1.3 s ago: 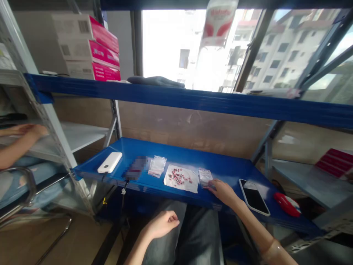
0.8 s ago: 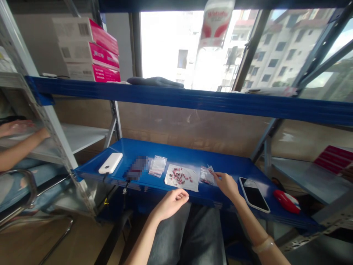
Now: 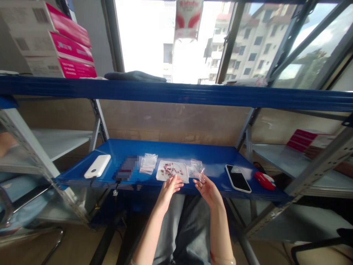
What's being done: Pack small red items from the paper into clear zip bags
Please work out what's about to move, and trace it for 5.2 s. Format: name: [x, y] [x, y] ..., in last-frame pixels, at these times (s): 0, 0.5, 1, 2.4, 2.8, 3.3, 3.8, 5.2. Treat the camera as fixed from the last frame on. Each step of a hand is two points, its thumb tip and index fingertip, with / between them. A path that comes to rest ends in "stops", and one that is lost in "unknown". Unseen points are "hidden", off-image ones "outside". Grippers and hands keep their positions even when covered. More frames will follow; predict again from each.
clear zip bag: [197, 172] [176, 181] [174, 187] [170, 188] [169, 188] [168, 184] [169, 184] [161, 176]
left hand: [177, 174]/[181, 177] [168, 178]/[167, 186] [178, 193]/[169, 201] [173, 189]/[169, 196] [170, 186]/[172, 195] [168, 182]/[169, 188] [170, 182]/[169, 189] [159, 185]/[164, 174]
right hand: [202, 174]/[200, 172] [185, 178]/[188, 182] [171, 182]/[171, 195] [169, 186]/[168, 196] [170, 182]/[170, 194] [166, 180]/[166, 194] [168, 181]/[166, 192] [164, 176]/[161, 176]

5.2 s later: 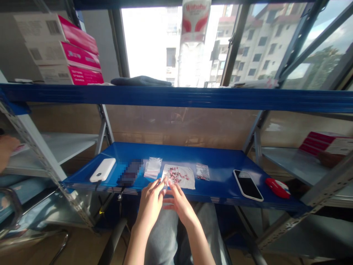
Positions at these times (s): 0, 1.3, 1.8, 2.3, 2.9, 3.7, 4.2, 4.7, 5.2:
clear zip bag: [166, 182] [172, 189] [201, 204] [190, 209] [194, 211] [193, 201] [179, 201] [180, 206] [177, 204]
left hand: [164, 191]/[169, 179] [171, 187]/[175, 184] [158, 166]/[158, 177] [196, 164]/[195, 163] [189, 178]/[190, 179] [180, 177]/[180, 178] [174, 206]/[178, 208] [175, 207]/[178, 210] [175, 208]/[173, 216]

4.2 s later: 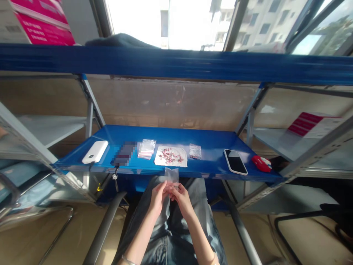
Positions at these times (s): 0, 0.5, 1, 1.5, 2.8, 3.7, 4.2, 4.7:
clear zip bag: [172, 177] [173, 181] [170, 180] [162, 161] [159, 159] [182, 167] [174, 181] [167, 180]
left hand: [167, 181]/[171, 183] [168, 182]/[170, 185] [168, 183]/[166, 190] [157, 164]/[157, 169] [156, 160]/[154, 164] [178, 175]/[179, 172] [173, 187]/[172, 189] [166, 177]/[166, 180]
right hand: [170, 186]/[172, 186] [175, 190]/[173, 193] [176, 187]/[174, 192] [171, 165]/[169, 169] [168, 157]/[170, 163] [184, 179]/[184, 182] [177, 188]/[177, 190] [171, 178]/[169, 181]

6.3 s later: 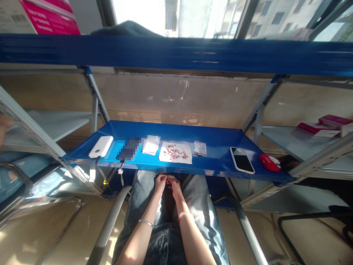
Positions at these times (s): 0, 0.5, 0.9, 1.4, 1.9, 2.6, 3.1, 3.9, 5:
clear zip bag: [167, 179] [167, 180] [166, 181] [170, 179] [173, 168] [154, 146] [151, 144] stops
clear zip bag: hidden hidden hidden hidden hidden hidden hidden [213, 147] [179, 187]
left hand: [169, 174]/[167, 177] [167, 174]/[167, 177] [162, 177]/[163, 177] [167, 181]/[169, 179] [169, 169]/[169, 166] [150, 145]/[151, 145] [146, 146]/[143, 144] [180, 182]/[181, 182] [170, 173]/[171, 174]
right hand: [168, 177]/[168, 178] [167, 177]/[166, 178] [165, 180]/[163, 181] [166, 193]/[165, 194] [171, 177]/[170, 182] [160, 147]/[165, 139] [160, 148]/[156, 143] [212, 152]/[213, 152] [186, 186]/[187, 181]

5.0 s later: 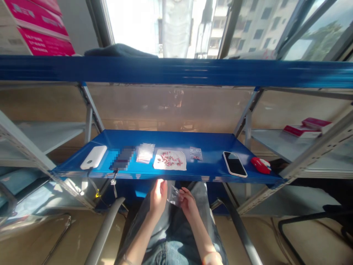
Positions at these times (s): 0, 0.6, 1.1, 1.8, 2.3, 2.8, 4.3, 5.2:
clear zip bag: [175, 195] [168, 185] [168, 182] [166, 181] [164, 181] hidden [164, 187] [165, 185]
left hand: [165, 182]/[166, 182] [166, 188]/[168, 191] [169, 190]/[171, 192] [167, 186]/[167, 190] [164, 184]/[166, 186] [161, 184]/[165, 183] [163, 182]/[164, 186] [164, 187]/[166, 187]
right hand: [181, 194]/[183, 189] [169, 185]/[172, 188] [170, 187]/[170, 192] [166, 183]/[168, 187] unknown

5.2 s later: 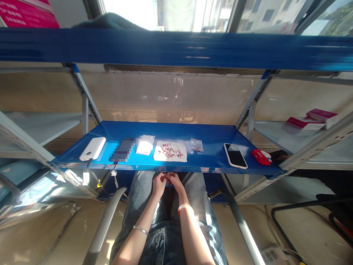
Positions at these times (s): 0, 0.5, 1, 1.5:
clear zip bag: [165, 176] [165, 179] [154, 173] [145, 153]
left hand: [164, 178]/[166, 178] [162, 184]/[165, 183] [149, 173]/[151, 173] [140, 156]/[148, 153]
right hand: [165, 173]/[168, 178] [163, 180]/[168, 181] [157, 162]/[155, 188] [146, 146]/[139, 156]

